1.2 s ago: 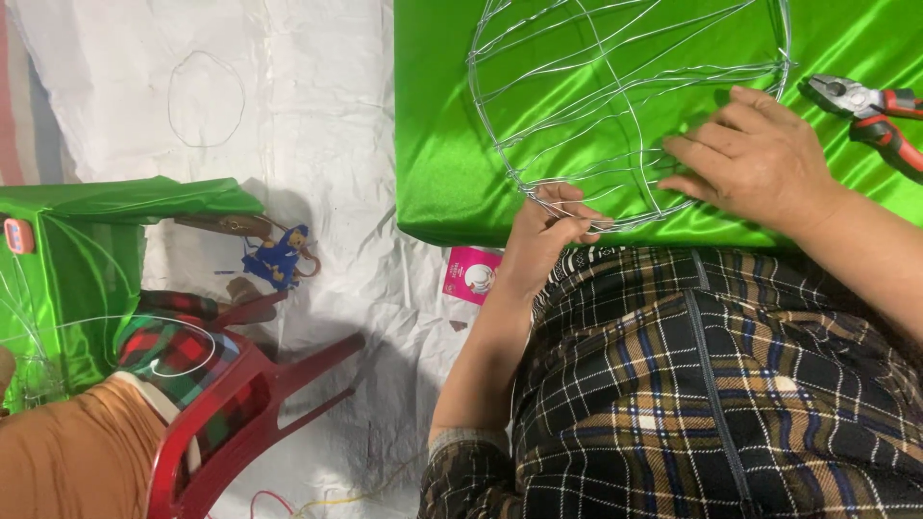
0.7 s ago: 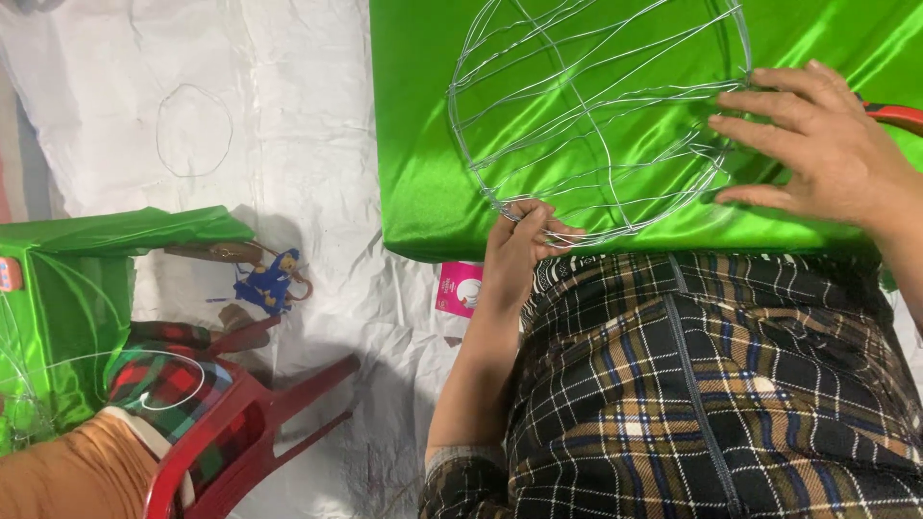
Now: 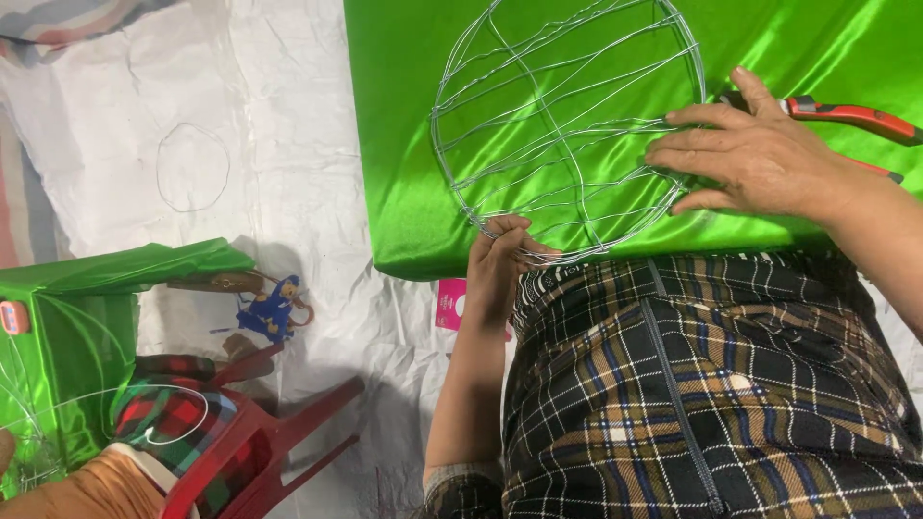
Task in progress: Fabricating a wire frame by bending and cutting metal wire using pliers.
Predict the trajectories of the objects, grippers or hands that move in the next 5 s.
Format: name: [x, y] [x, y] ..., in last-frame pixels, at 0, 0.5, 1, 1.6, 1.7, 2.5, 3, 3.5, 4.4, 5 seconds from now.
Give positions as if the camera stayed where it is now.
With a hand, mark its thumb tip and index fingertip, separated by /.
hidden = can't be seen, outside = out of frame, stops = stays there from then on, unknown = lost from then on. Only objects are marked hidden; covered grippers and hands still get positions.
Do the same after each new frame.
round wire frame with cross wires: [567, 118] [567, 121] [561, 120] [561, 120] [561, 120] [561, 120] [567, 120] [624, 121] [667, 138] [660, 135]
left hand: [520, 231]/[526, 225] [520, 229]/[527, 227] [473, 239]/[461, 242] [539, 215]/[510, 156] [543, 216]/[511, 155] [539, 202]/[518, 167] [446, 89]/[425, 73] [471, 70]/[460, 52] [467, 87]/[479, 77] [433, 90]/[475, 85]
right hand: [680, 216]/[651, 157] [683, 205]/[649, 154] [690, 178]/[691, 127] [603, 186]/[601, 120] [592, 199]/[598, 124] [599, 181]/[602, 145] [642, 12]/outside outside outside outside

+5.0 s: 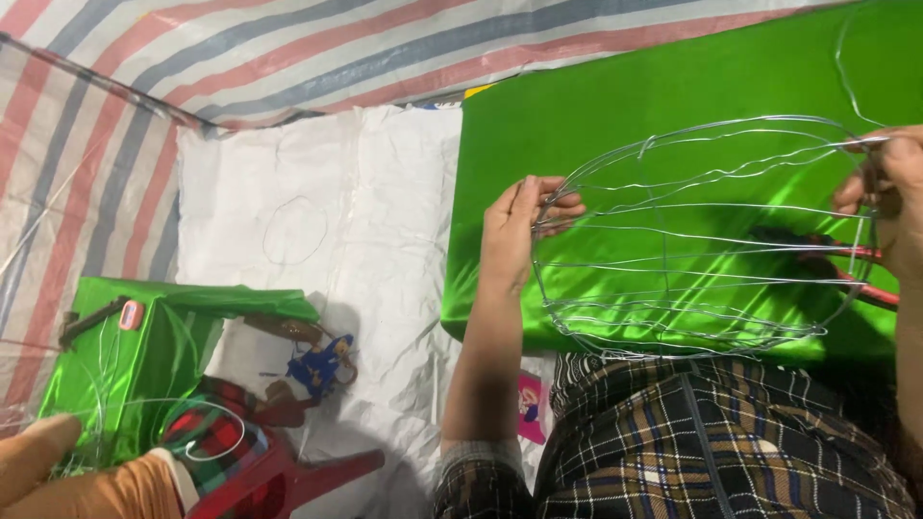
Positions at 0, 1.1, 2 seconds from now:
round wire frame with cross wires: [699, 238] [696, 240] [664, 242]
red and black pliers: [828, 258] [828, 258] [829, 221]
left hand: [533, 179]/[562, 181] [543, 198]/[542, 190] [518, 209]/[517, 200]
right hand: [897, 137]/[862, 143] [901, 133]/[855, 156] [863, 250]/[861, 252]

